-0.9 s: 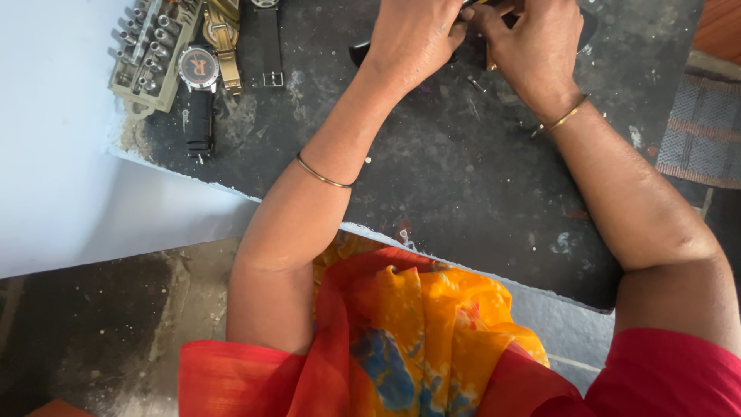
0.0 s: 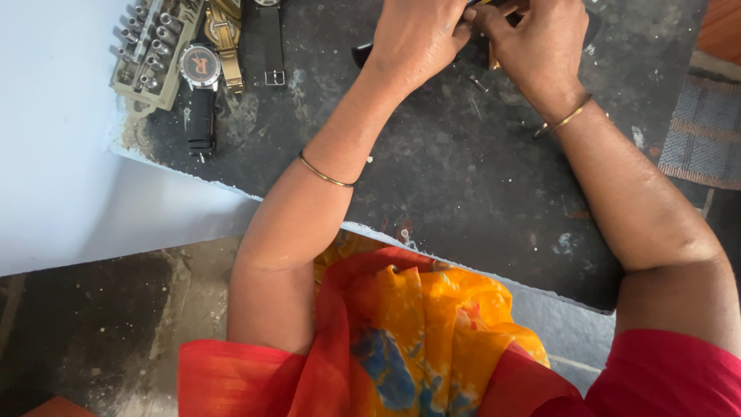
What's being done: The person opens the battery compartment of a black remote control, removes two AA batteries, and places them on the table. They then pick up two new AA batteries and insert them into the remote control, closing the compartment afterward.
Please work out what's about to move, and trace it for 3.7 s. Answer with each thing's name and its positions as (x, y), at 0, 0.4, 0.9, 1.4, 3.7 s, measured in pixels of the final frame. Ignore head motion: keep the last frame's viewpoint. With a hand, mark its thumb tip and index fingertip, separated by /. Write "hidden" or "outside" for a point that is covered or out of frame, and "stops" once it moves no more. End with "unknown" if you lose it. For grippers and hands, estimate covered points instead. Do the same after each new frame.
black remote control: (435, 21) (438, 21) (439, 20) (443, 20) (448, 10)
right hand: (484, 13)/(491, 3) (485, 13)/(495, 5) (492, 15)/(499, 5) (489, 23)/(499, 8) outside

